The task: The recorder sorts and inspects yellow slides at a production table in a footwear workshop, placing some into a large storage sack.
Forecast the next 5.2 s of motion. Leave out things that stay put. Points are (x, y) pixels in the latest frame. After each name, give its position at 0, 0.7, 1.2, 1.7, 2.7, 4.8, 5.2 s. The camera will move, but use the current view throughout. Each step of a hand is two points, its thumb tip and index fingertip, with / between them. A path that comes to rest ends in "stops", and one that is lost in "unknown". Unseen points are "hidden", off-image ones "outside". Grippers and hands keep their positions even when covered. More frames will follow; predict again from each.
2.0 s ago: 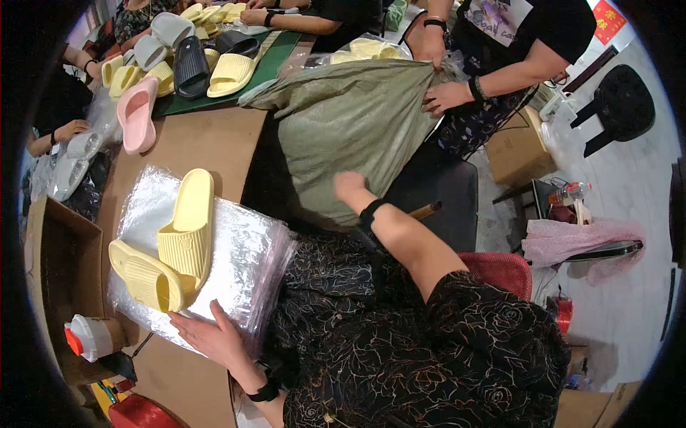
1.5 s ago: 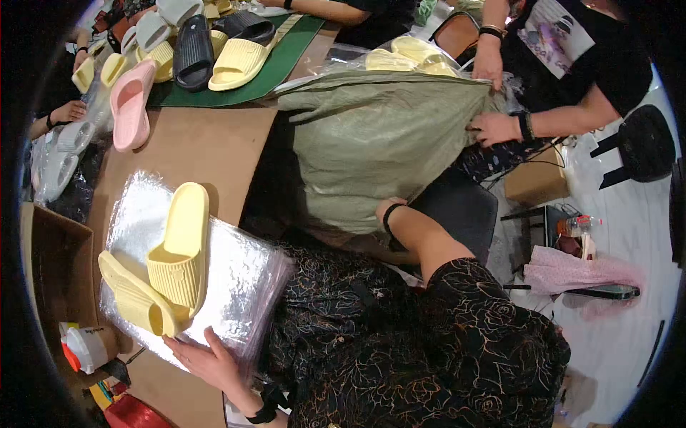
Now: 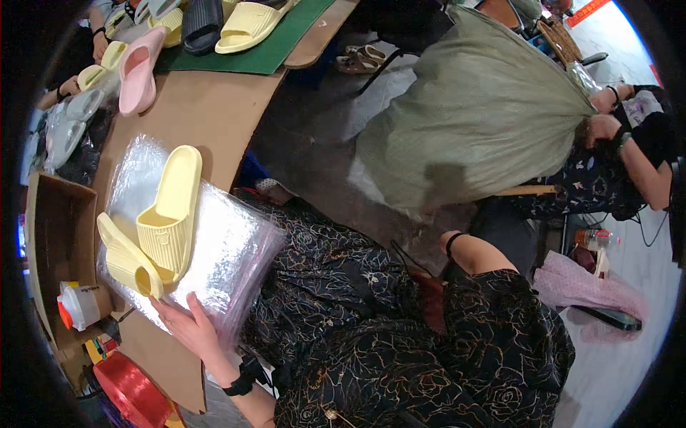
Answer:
white woven sack: hidden (243, 399) (243, 399) (243, 399) (252, 395) outside outside
left hand: (187, 293)/(151, 296) (197, 291)/(156, 294) (199, 287)/(160, 289) (199, 269)/(158, 278) (276, 353)/(274, 357) outside outside

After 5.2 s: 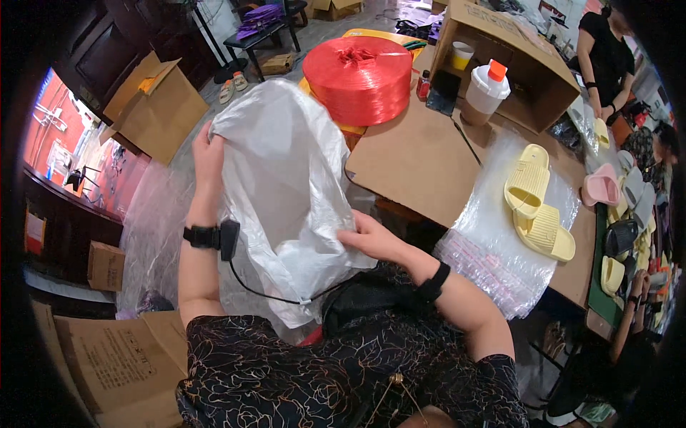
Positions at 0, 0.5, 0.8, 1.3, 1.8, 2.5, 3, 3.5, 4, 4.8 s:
pair of yellow slides: (534, 207) (534, 207) (534, 207) (534, 207) (534, 207) (534, 207) (534, 207) (534, 207) (534, 207) (527, 191)
white woven sack: (284, 198) (359, 190) (363, 195) (353, 200) (358, 201) (353, 198) (347, 202) (367, 214) (361, 193) (361, 193)
red twine spool: (358, 79) (358, 79) (358, 79) (358, 79) (363, 79) (357, 77) (362, 97) stops
left hand: (223, 127)/(228, 117) (299, 112)/(297, 96) (343, 118)/(342, 92) (385, 156)/(387, 132) (344, 87)/(352, 98) (342, 67)/(348, 84) (344, 105)/(348, 118) (443, 187)/(450, 162) (496, 235)/(502, 200) (491, 243)/(497, 203)
right hand: (336, 233)/(330, 225) (461, 195)/(469, 191) (464, 181)/(473, 173) (421, 189)/(419, 169) (417, 187)/(419, 169) (416, 186)/(417, 168) (415, 185)/(417, 167) (465, 201)/(469, 189) (558, 246)/(573, 230) (525, 198)/(540, 165)

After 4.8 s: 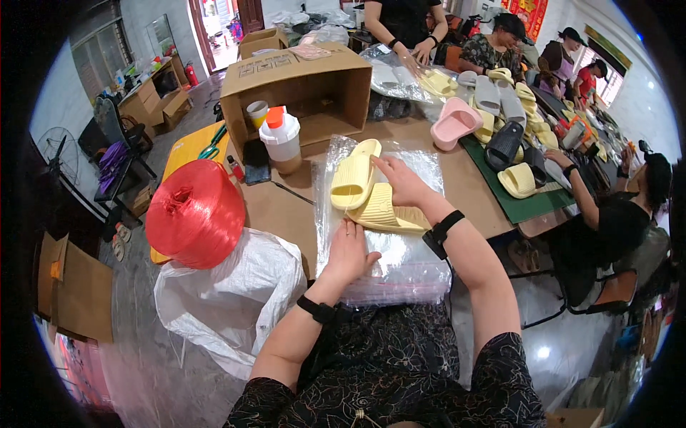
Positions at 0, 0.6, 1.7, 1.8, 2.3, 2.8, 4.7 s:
pair of yellow slides: (370, 193) (393, 193) (447, 200) (474, 217) (483, 276) (456, 283) (387, 215)
left hand: (376, 254)/(356, 220) (376, 256)/(357, 222) (380, 247)/(359, 219) (386, 244)/(366, 213) (380, 251)/(380, 240) (374, 236)/(373, 233) (401, 278)/(421, 267)
right hand: (379, 196)/(373, 158) (402, 178)/(410, 172) (453, 201)/(456, 210) (478, 221)/(478, 227) (489, 280)/(491, 273) (459, 291)/(465, 276) (388, 224)/(391, 225)

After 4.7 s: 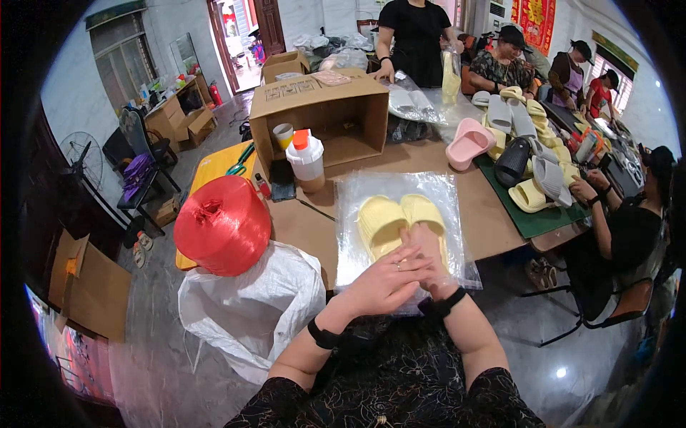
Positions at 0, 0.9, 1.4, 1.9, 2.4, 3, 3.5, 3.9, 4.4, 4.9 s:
pair of yellow slides: (402, 227) (398, 212) stops
left hand: (413, 284)/(432, 275) (356, 259)/(341, 244) (343, 275)/(338, 278) (334, 256)/(332, 260) (351, 269)/(355, 272) (347, 260)/(355, 254) (385, 243)/(384, 216) (384, 257)/(377, 227) unknown
right hand: (404, 238)/(407, 239) (424, 305)/(422, 297) (447, 272)/(447, 280) (460, 263)/(457, 270) (460, 265)/(456, 265) (458, 251)/(456, 246) (402, 240)/(408, 217) (413, 248)/(442, 228) (409, 248)/(438, 232) (407, 248)/(436, 231)

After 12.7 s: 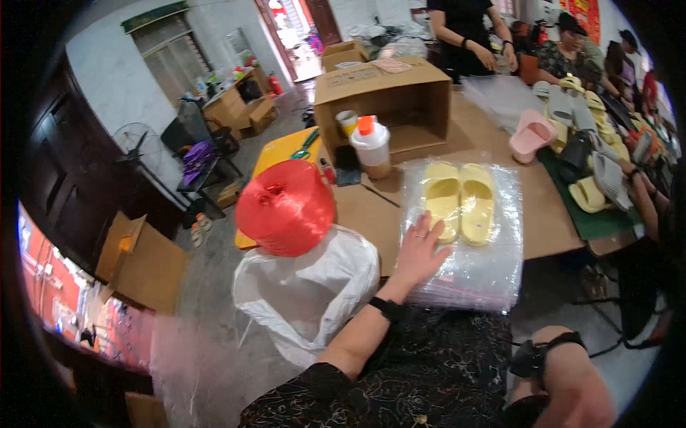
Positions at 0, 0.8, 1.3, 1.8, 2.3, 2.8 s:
left hand: (448, 250)/(441, 222) (459, 250)/(453, 221) stops
right hand: outside (575, 247)/(561, 272) (549, 244)/(539, 258) (446, 267)/(466, 238) (511, 271)/(535, 253) (464, 278)/(484, 250)

